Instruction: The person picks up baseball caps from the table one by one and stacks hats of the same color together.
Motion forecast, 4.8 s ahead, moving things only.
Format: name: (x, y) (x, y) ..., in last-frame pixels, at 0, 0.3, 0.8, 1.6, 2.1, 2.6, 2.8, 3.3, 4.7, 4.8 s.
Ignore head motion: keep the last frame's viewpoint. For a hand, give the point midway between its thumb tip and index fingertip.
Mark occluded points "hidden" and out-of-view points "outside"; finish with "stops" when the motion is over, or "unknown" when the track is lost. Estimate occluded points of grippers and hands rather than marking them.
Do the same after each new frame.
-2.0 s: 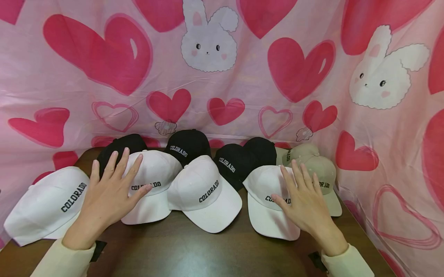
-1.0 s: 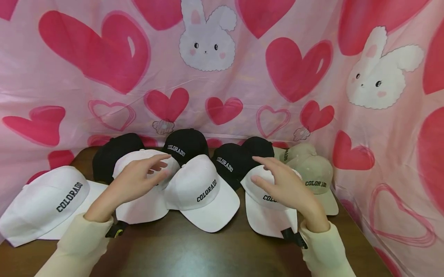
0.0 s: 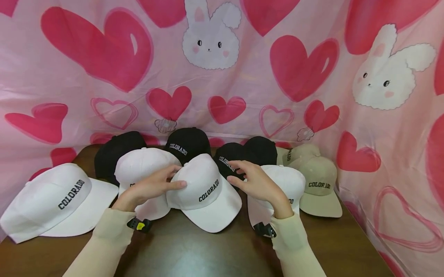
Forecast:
white baseball cap: (204, 193) (201, 196) (202, 212) (206, 222) (205, 228) (204, 227) (204, 226) (205, 225) (203, 219) (203, 219)
left hand: (185, 179) (187, 177) (193, 184) (196, 191) (195, 197) (195, 196) (195, 196) (195, 195) (208, 182) (209, 183)
right hand: (228, 173) (227, 172) (224, 174) (227, 194) (227, 200) (226, 199) (225, 198) (224, 195) (292, 166) (293, 168)

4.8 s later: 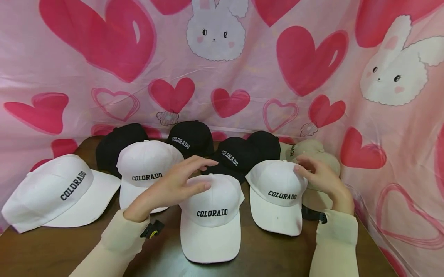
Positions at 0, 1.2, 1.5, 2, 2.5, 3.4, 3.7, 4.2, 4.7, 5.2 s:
white baseball cap: (276, 196) (277, 197) (277, 194) (251, 202) (231, 209) (216, 211) (214, 210) (212, 214) stops
left hand: (212, 178) (220, 177) (218, 172) (217, 171) (219, 176) (209, 174) (206, 170) (204, 175) (203, 178) (202, 180)
right hand: (297, 164) (303, 173) (306, 171) (284, 173) (256, 176) (242, 179) (238, 178) (235, 182) (233, 183) (231, 183)

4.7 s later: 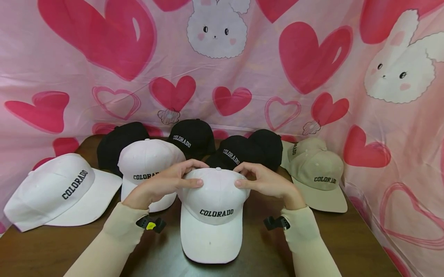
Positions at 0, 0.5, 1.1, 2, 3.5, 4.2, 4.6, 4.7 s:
left hand: (204, 177) (203, 179) (202, 177) (203, 180) (205, 179) (191, 163) (161, 144) (156, 142)
right hand: (234, 182) (233, 182) (232, 181) (231, 182) (233, 181) (237, 173) (234, 170) (233, 170)

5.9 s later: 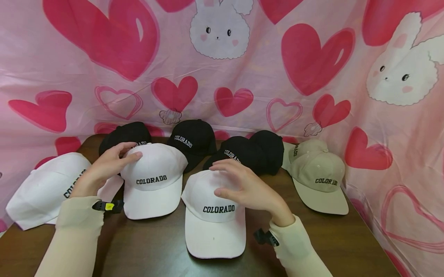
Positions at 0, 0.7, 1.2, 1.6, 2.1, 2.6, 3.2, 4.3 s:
white baseball cap: (153, 181) (151, 188) (147, 175) (152, 187) (181, 206) (193, 210) (211, 218) (220, 217)
left hand: (134, 148) (134, 157) (128, 151) (122, 155) (158, 171) (179, 170) (192, 184) (201, 185)
right hand: (213, 184) (212, 186) (213, 183) (215, 175) (215, 172) (217, 180) (231, 185) (242, 184)

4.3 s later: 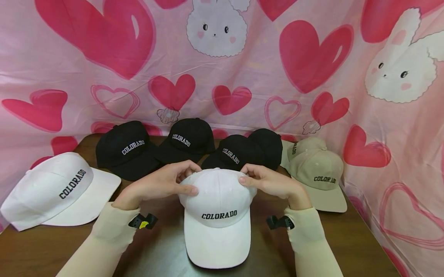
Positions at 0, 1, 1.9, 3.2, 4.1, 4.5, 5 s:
left hand: (198, 185) (199, 181) (200, 184) (200, 181) (197, 178) (190, 170) (165, 151)
right hand: (240, 183) (240, 184) (239, 187) (237, 183) (236, 179) (237, 177) (235, 173)

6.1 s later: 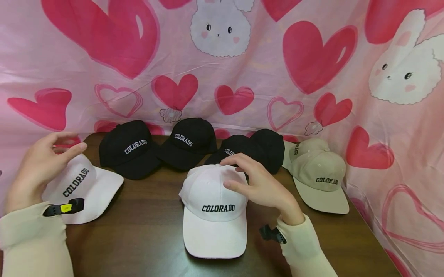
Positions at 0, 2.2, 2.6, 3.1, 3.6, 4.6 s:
white baseball cap: (75, 189) (79, 178) (100, 161) (124, 166) (138, 185) (184, 215)
left hand: (77, 139) (61, 149) (80, 138) (102, 142) (118, 162) (184, 188)
right hand: (223, 177) (214, 185) (215, 184) (217, 179) (216, 178) (208, 191)

